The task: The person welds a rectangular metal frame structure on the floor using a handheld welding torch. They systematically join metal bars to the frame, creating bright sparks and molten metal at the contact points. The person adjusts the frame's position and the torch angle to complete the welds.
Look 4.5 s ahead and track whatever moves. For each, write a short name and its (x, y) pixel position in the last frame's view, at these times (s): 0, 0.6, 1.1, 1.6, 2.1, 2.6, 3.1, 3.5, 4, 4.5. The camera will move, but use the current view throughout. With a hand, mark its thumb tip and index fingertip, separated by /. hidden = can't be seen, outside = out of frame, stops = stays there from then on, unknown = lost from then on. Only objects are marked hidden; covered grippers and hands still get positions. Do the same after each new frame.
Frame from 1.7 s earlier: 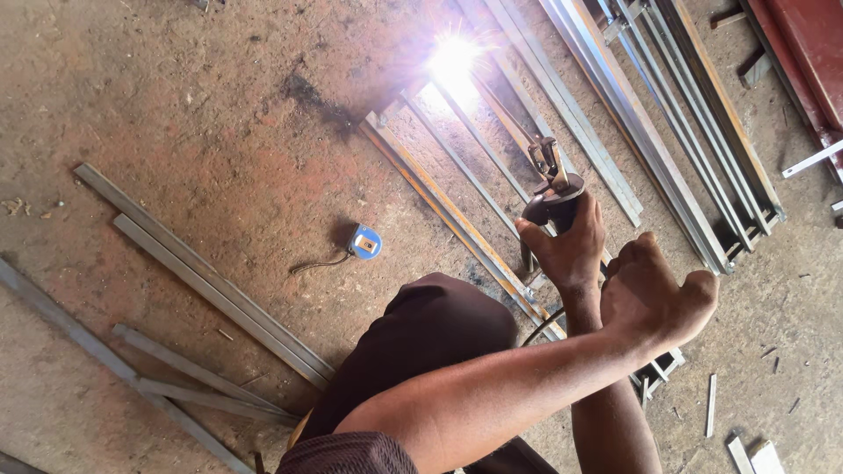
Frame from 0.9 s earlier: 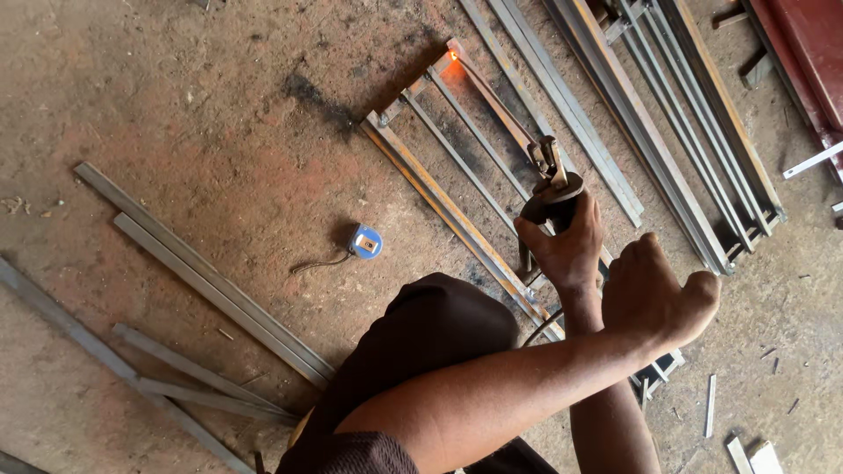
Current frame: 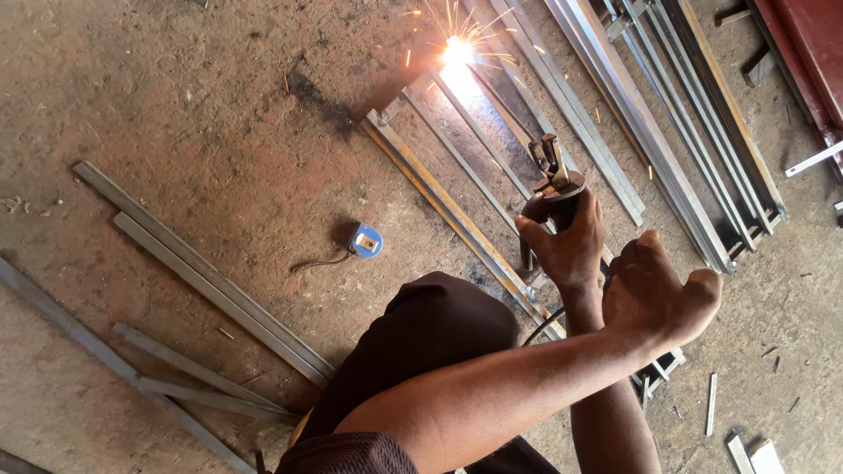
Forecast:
black welding electrode holder: (557, 192) (553, 187) (552, 186) (549, 187) (543, 184) (620, 214) (690, 363) (665, 382) (648, 372) (649, 371)
left hand: (698, 282)/(647, 243) (699, 281)/(651, 244) (692, 287)/(647, 252) (688, 290)/(637, 252) (688, 290)/(638, 246) (686, 279)/(675, 252) (673, 392)/(642, 352) (661, 456)/(633, 371) (645, 435)/(618, 373) (658, 438)/(637, 383)
right hand: (520, 220)/(555, 187) (516, 214)/(549, 184) (517, 215)/(552, 177) (515, 217)/(548, 179) (510, 212)/(549, 175) (585, 239)/(621, 212) (654, 373)/(693, 360) (623, 388)/(676, 382) (606, 384)/(665, 376) (610, 383)/(660, 372)

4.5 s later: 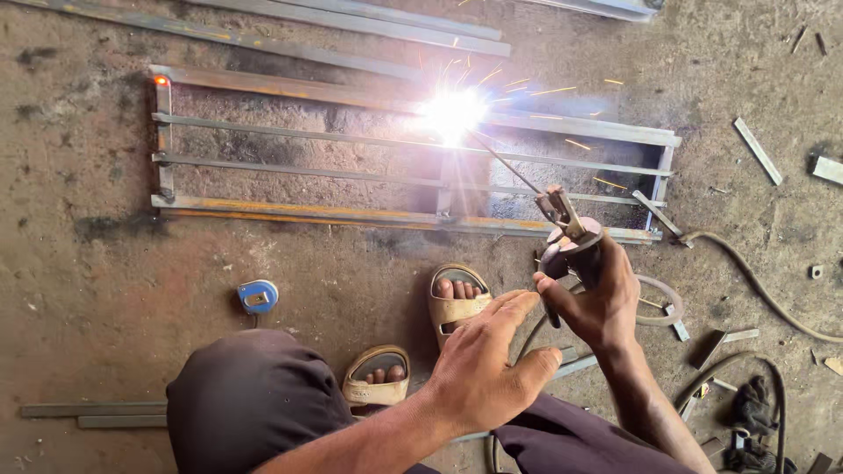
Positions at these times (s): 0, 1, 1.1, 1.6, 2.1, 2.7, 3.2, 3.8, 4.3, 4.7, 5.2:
black welding electrode holder: (574, 240) (575, 240) (576, 238) (575, 239) (571, 237) (568, 239) (569, 239) (575, 236) (568, 237) (577, 236) (613, 279)
left hand: (552, 355)/(528, 292) (545, 358)/(525, 300) (543, 359)/(524, 301) (542, 358)/(527, 303) (541, 361)/(522, 306) (541, 361)/(521, 302) (543, 365)/(523, 302) (540, 364)/(522, 306) (535, 362)/(520, 308) (535, 362)/(518, 307) (559, 351)/(528, 285)
right hand: (543, 281)/(587, 230) (541, 278)/(582, 227) (541, 278)/(583, 228) (540, 278)/(582, 229) (537, 277)/(581, 229) (535, 279)/(582, 229) (535, 280)/(582, 229) (534, 274)/(578, 233) (538, 277)/(588, 229) (539, 275)/(589, 230) (568, 314)/(625, 270)

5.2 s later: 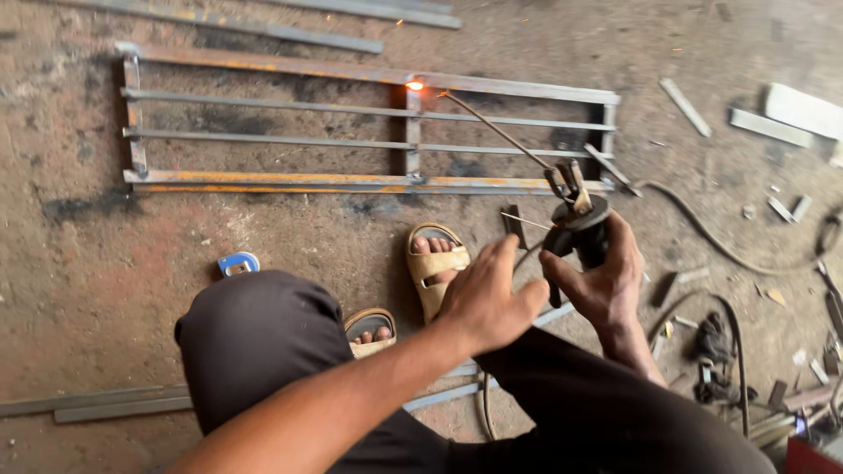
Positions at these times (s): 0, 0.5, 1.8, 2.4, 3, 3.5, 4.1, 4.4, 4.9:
black welding electrode holder: (581, 219) (574, 298) (424, 246) (420, 234) (421, 238) (422, 241) (420, 235) (446, 231) (580, 278)
short rusty angle iron piece: (515, 225) (515, 225) (501, 239) (453, 176) (430, 220) (432, 202) (431, 212) (429, 231) (424, 269)
left hand: (540, 285)/(507, 236) (578, 365)/(541, 332) (422, 277)/(409, 270) (413, 267)/(400, 263) (412, 268)/(401, 257) (414, 265)/(402, 256) (410, 266)/(399, 258) (448, 273)/(441, 266) (599, 332)/(549, 312)
right hand: (545, 256)/(591, 209) (555, 335)/(594, 289) (507, 248)/(514, 251) (455, 201)/(462, 202) (448, 218)/(449, 215) (435, 221)/(442, 218) (435, 220)/(442, 227) (470, 259)/(470, 226) (557, 339)/(601, 268)

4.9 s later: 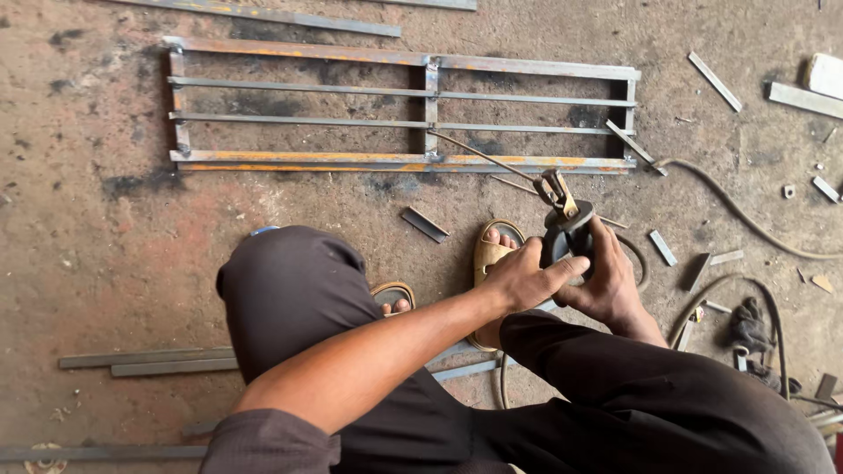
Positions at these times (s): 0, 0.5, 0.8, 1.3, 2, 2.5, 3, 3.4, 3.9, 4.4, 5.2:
black welding electrode holder: (569, 221) (554, 226) (550, 226) (546, 224) (547, 224) (546, 225) (547, 224) (547, 225) (548, 223) (640, 196) (816, 193)
left hand: (582, 266)/(544, 260) (569, 272)/(529, 263) (563, 272)/(531, 266) (558, 267)/(523, 262) (558, 267)/(522, 262) (558, 268)/(520, 261) (559, 268)/(521, 260) (559, 269)/(519, 255) (557, 270)/(517, 255) (621, 253)/(601, 223) (641, 273)/(629, 251)
right hand: (550, 283)/(589, 211) (543, 288)/(578, 220) (541, 288)/(574, 221) (540, 283)/(570, 216) (538, 286)/(568, 218) (537, 288)/(569, 219) (537, 287)/(570, 219) (537, 287)/(570, 219) (539, 286)/(571, 218) (603, 255)/(675, 195) (749, 244)/outside

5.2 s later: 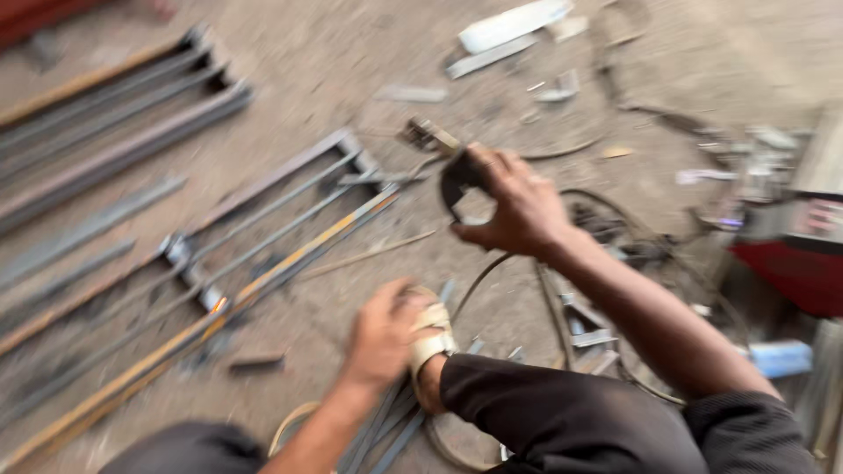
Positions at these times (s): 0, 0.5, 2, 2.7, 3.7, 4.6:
black welding electrode holder: (461, 169) (494, 205) (488, 220) (486, 223) (487, 214) (487, 213)
left hand: (413, 302)/(407, 283) (435, 273)/(425, 261) (435, 283)/(434, 280) stops
right hand: (459, 228)/(476, 138) (484, 255)/(506, 190) (479, 266)/(498, 211) (476, 265)/(495, 212) (477, 261)/(496, 205) (479, 260)/(498, 206)

